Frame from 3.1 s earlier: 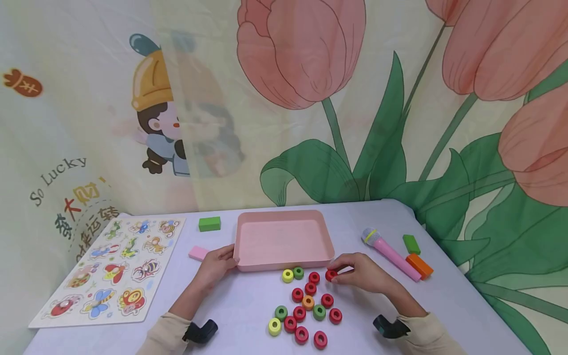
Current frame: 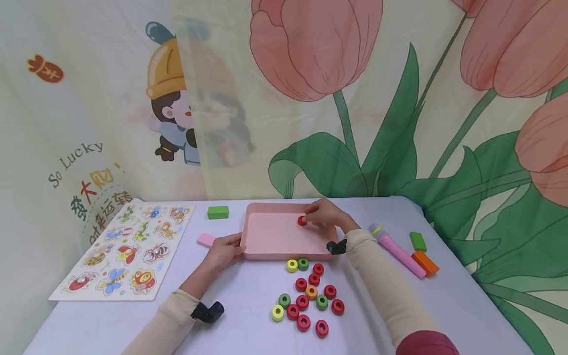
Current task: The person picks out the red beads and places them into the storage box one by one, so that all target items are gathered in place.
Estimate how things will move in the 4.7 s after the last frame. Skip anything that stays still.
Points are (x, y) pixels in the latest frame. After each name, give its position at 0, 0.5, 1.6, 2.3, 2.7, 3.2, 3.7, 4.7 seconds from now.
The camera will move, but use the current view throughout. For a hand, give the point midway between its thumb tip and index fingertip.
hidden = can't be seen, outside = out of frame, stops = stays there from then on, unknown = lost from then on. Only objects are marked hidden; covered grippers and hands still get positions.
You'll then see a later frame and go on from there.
red bead: (330, 292) (330, 292) (328, 292) (322, 244) (317, 231) (312, 228) stops
right hand: (302, 216) (317, 228) (322, 293) (319, 245) (314, 230) (309, 228) (309, 229) (315, 226)

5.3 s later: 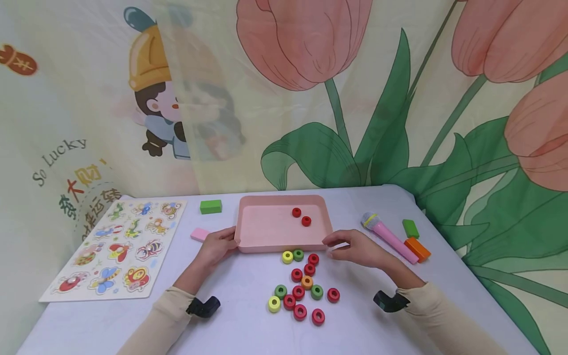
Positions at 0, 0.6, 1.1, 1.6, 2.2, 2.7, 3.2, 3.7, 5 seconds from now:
red bead: (334, 295) (333, 295) (332, 295) (331, 265) (323, 245) (313, 231) (300, 227) (297, 231) (297, 232)
right hand: (324, 250) (328, 293) (327, 294) (328, 266) (320, 245) (309, 232) (296, 227) (293, 232) (303, 232)

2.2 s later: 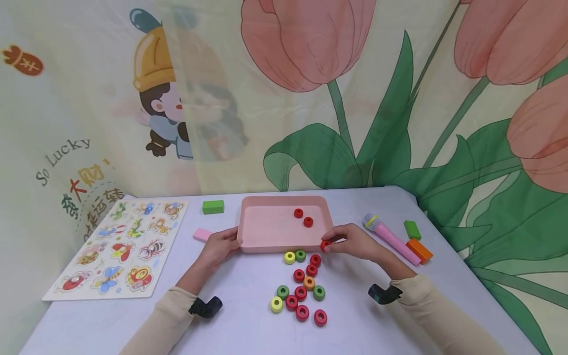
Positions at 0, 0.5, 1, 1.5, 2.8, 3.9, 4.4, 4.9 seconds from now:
red bead: (326, 246) (315, 232) (302, 228) (299, 231) stops
red bead: (320, 318) (320, 318) (320, 318) (320, 318) (320, 318) (320, 318) (321, 316) (317, 263)
right hand: (322, 245) (311, 233) (298, 228) (295, 233) (305, 232) (312, 316) (314, 319) (314, 265)

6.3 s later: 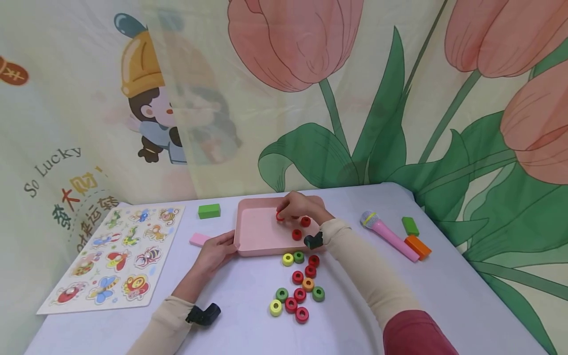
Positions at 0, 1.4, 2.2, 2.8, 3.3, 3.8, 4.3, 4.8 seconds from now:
red bead: (302, 315) (302, 315) (302, 315) (302, 315) (305, 292) (293, 235) (280, 225) (280, 230)
right hand: (276, 217) (282, 219) (298, 293) (297, 319) (300, 294) (292, 234) (277, 226) (276, 229)

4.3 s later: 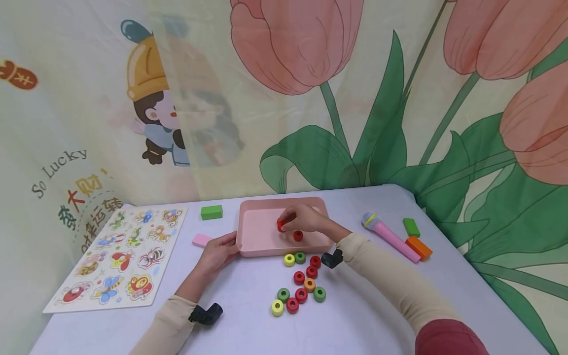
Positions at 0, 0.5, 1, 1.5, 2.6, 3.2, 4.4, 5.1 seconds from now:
red bead: (315, 261) (315, 261) (315, 261) (315, 261) (315, 261) (316, 260) (285, 209) (284, 211)
right hand: (279, 227) (278, 230) (279, 232) (282, 225) (311, 261) (312, 263) (282, 209) (279, 212)

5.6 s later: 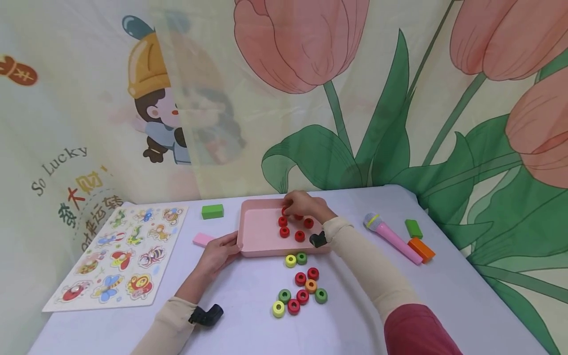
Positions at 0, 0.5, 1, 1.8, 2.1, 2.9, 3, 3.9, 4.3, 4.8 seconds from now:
red bead: (313, 273) (313, 273) (313, 273) (313, 272) (309, 249) (277, 209) (273, 207) (267, 212) stops
right hand: (280, 210) (288, 214) (307, 256) (309, 274) (306, 251) (273, 209) (270, 207) (264, 215) (263, 214) (273, 209)

